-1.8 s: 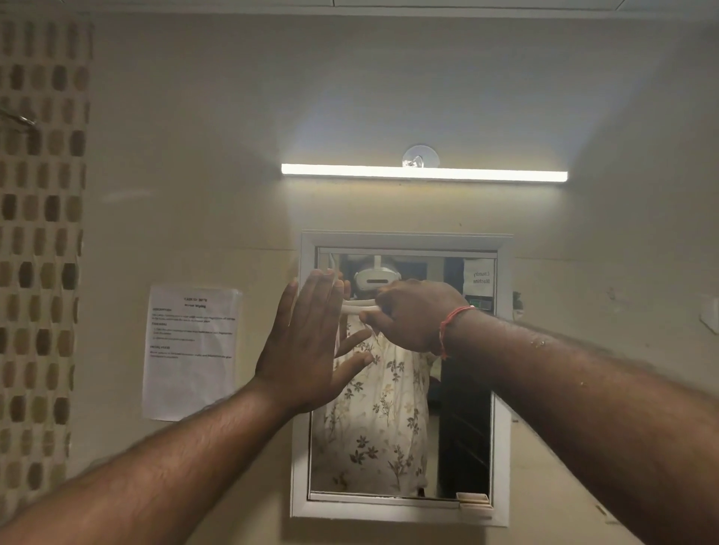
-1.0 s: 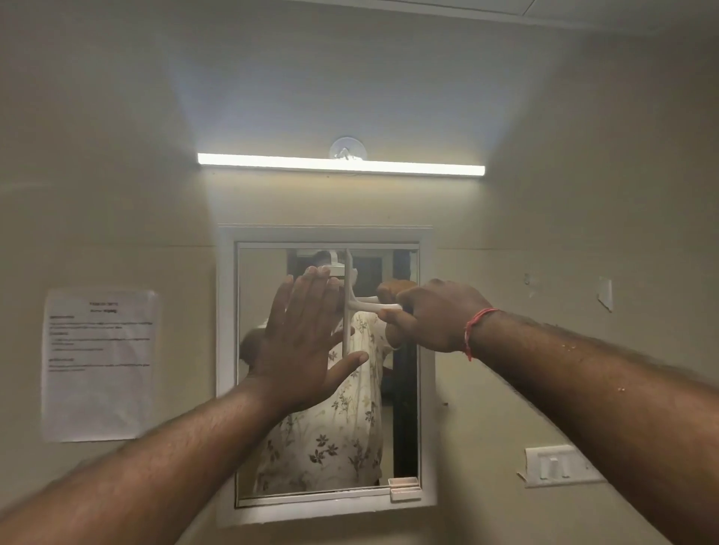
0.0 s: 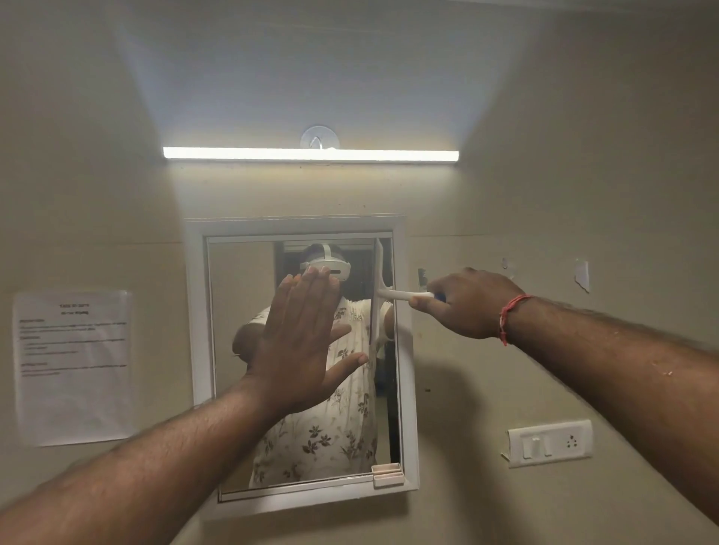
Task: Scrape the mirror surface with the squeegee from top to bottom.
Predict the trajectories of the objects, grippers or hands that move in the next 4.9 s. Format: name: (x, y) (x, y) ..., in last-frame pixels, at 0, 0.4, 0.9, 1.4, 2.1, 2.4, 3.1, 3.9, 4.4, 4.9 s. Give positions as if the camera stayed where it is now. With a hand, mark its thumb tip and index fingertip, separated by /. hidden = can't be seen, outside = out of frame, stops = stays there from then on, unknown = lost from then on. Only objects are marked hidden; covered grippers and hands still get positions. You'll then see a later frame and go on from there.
white and blue squeegee: (404, 296) (416, 295) (372, 316) (259, 375) (235, 396) (243, 395) (343, 390) (411, 385) (426, 383) (343, 389)
left hand: (361, 349)/(335, 279) (369, 354)/(342, 284) (340, 366)/(311, 295) (238, 413)/(201, 343) (213, 429)/(173, 361) (225, 428)/(188, 359) (271, 424)/(233, 355) (333, 413)/(299, 343) (345, 415)/(312, 347) (296, 422)/(259, 352)
right hand: (412, 294)/(443, 311) (426, 294)/(461, 310) (382, 318)/(417, 328) (258, 377)/(294, 381) (233, 398)/(267, 398) (241, 397)/(275, 397) (348, 394)/(377, 397) (420, 387)/(452, 394) (435, 387)/(465, 393) (351, 395)/(385, 397)

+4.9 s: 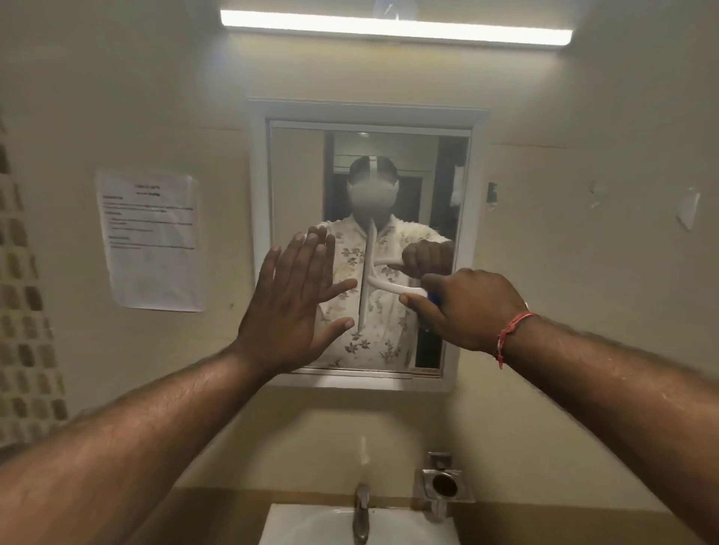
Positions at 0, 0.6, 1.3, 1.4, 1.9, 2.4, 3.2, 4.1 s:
white and blue squeegee: (397, 289) (294, 327) (294, 338) (295, 339) (297, 337) (348, 334) (456, 346) (480, 342)
left hand: (348, 313)/(316, 244) (256, 339)/(217, 273) (274, 344)/(239, 280) (273, 345)/(239, 281) (286, 347)/(253, 282) (323, 350)/(292, 283) (395, 356)/(369, 288) (397, 356)/(371, 287)
right hand: (405, 294)/(436, 303) (297, 329)/(330, 336) (298, 339)/(328, 347) (297, 341)/(328, 349) (299, 339)/(326, 342) (354, 337)/(381, 343) (470, 351)/(497, 359) (492, 352)/(528, 375)

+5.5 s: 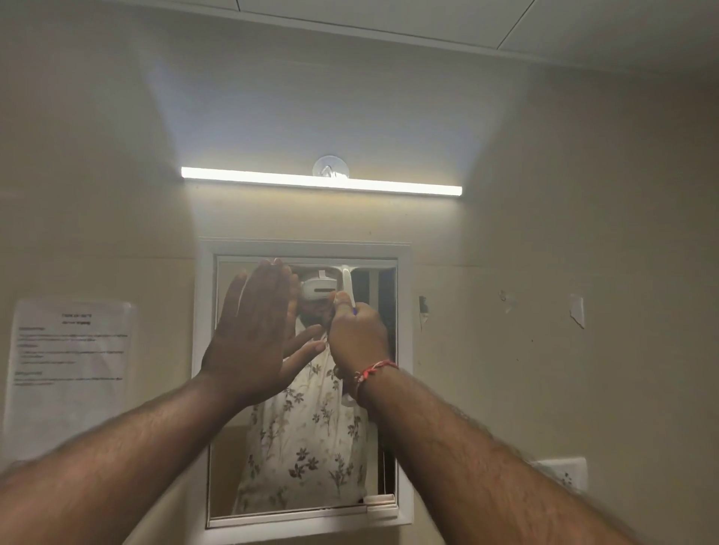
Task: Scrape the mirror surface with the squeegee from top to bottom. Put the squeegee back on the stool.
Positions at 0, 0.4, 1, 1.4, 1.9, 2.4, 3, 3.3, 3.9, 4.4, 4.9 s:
white and blue squeegee: (348, 288) (350, 301) (350, 363) (349, 408) (348, 469) (347, 525) outside outside outside outside outside
left hand: (317, 340)/(287, 269) (314, 358)/(284, 288) (321, 404)/(292, 333) (313, 447)/(285, 372) (311, 499)/(281, 419) outside/(283, 465) outside/(283, 489) outside/(269, 506) outside outside outside
right hand: (348, 290)/(336, 311) (347, 302)/(335, 325) (349, 369)/(339, 384) (349, 417)/(332, 439) (347, 482)/(329, 504) outside outside outside outside outside outside

